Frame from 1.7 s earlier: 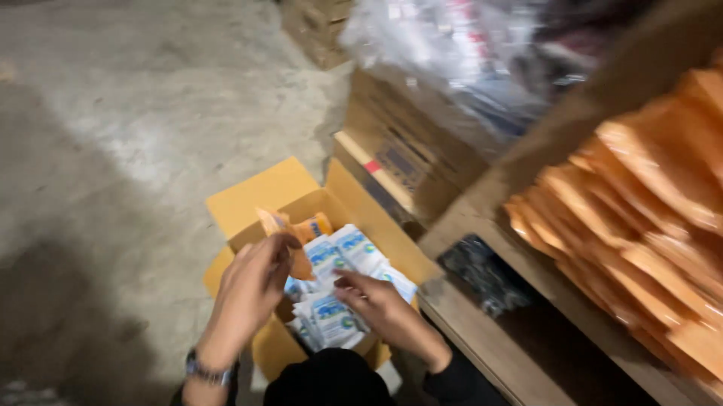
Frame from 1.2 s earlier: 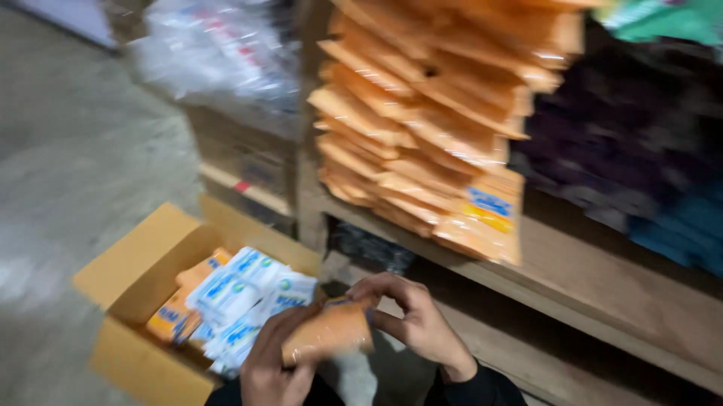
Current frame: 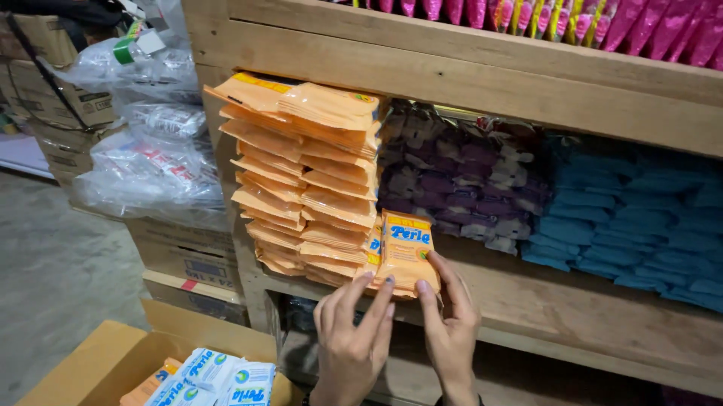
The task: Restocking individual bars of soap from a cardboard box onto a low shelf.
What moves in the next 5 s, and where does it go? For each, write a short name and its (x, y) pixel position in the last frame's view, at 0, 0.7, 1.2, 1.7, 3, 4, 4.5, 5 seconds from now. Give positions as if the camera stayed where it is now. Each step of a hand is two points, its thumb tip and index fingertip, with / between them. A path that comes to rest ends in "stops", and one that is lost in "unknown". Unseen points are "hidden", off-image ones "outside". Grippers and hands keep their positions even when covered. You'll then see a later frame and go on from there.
left hand: (388, 310)/(385, 278) (392, 315)/(374, 274) (392, 309)/(372, 268) (393, 310)/(373, 268) (338, 343)/(328, 319) outside outside outside
right hand: (422, 285)/(433, 255) (413, 279)/(424, 247) (406, 284)/(421, 247) (410, 286)/(433, 249) (443, 325)/(471, 302) outside outside outside

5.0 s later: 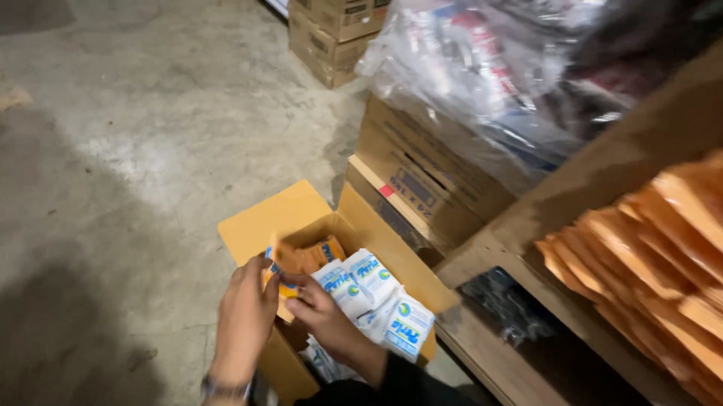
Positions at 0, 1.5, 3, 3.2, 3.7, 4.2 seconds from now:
orange Perla soap bar: (282, 276) outside outside outside stops
left hand: (274, 279)/(265, 263) outside outside (664, 400)/(688, 367) (303, 315)/(298, 299) (282, 277)/(278, 277)
right hand: (290, 305)/(284, 281) outside outside outside (389, 345)/(382, 328) (275, 322)/(268, 317)

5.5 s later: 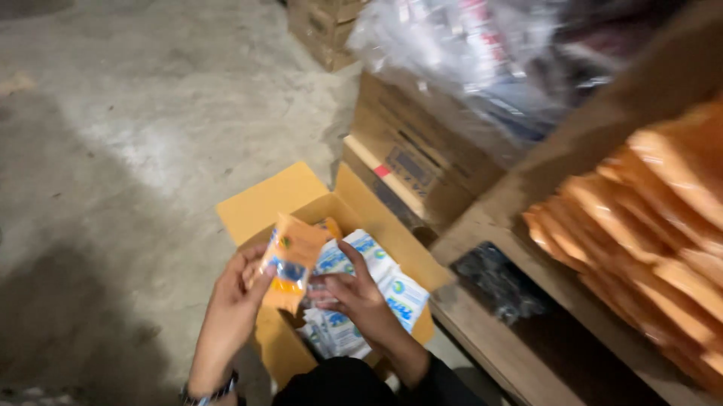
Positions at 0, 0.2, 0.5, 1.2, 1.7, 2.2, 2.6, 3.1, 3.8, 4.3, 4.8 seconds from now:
orange Perla soap bar: (290, 263) (367, 310) (526, 399) outside outside outside outside stops
left hand: (273, 271)/(271, 248) (329, 330)/(328, 284) (473, 402)/(473, 332) outside outside outside (709, 347)/outside (333, 280)/(329, 264) (287, 262)/(286, 265) (297, 290)/(293, 287) (277, 257)/(266, 249)
right hand: (330, 283)/(339, 247) (392, 345)/(403, 285) outside/(572, 376) outside outside outside outside (478, 375)/(479, 358) (297, 318)/(294, 314) (291, 329)/(288, 324) (294, 331)/(286, 320)

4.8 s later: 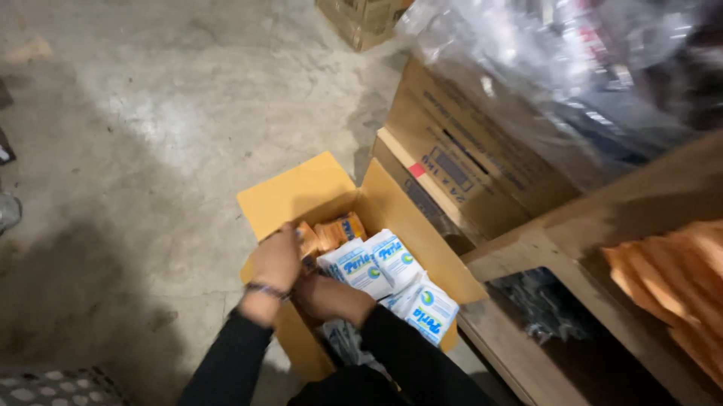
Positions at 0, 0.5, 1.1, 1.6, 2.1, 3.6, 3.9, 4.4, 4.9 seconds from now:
orange Perla soap bar: (304, 240) (463, 302) outside outside outside outside outside stops
left hand: (297, 242)/(286, 233) (448, 298)/(438, 270) (704, 372)/(700, 382) outside outside outside outside (356, 262)/(353, 251) (332, 236)/(329, 239)
right hand: (312, 316)/(304, 305) (479, 345)/(477, 298) outside outside outside outside outside (434, 347)/(428, 335) (367, 239)/(362, 232)

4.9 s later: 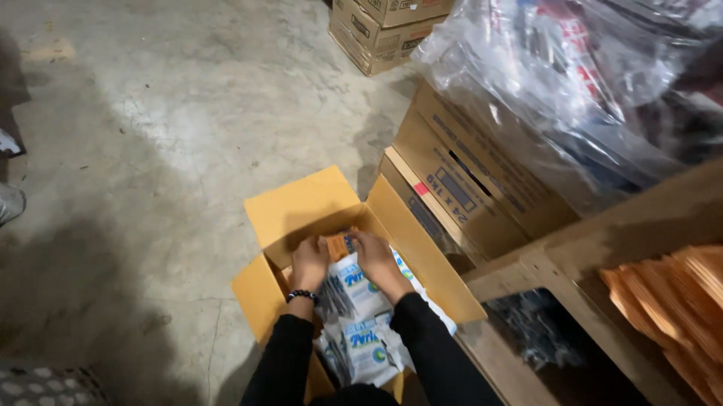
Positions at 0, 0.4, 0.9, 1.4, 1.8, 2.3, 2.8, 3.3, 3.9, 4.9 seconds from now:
orange Perla soap bar: (338, 245) (341, 235) (363, 235) outside outside outside outside outside outside outside
left hand: (324, 238)/(321, 240) (334, 242)/(330, 247) (342, 240)/(341, 239) outside outside outside outside outside outside outside
right hand: (357, 242)/(352, 235) (349, 244)/(343, 237) (417, 285)/(421, 258) outside outside outside unknown

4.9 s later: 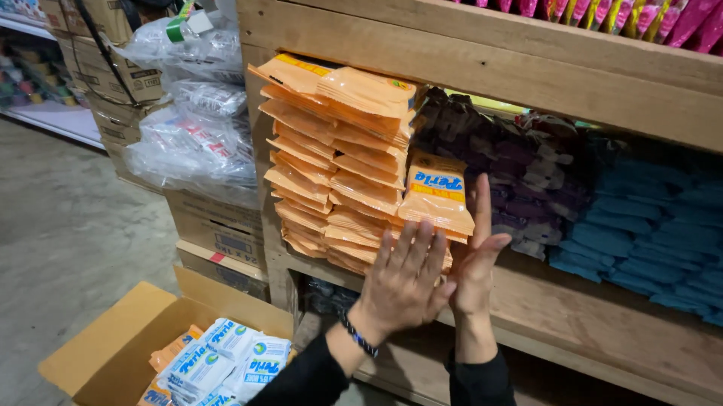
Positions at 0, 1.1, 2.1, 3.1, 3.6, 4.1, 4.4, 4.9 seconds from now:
orange Perla soap bar: hidden hidden (186, 374) (191, 353) (315, 362) (489, 234) (451, 176) (447, 178)
left hand: (450, 282)/(440, 233) (266, 339)/(245, 307) (172, 378)/(172, 380) (146, 381)/(142, 373) (293, 401)/(287, 362) (460, 296)/(448, 232) (444, 204)/(436, 172) (439, 231)/(435, 191)

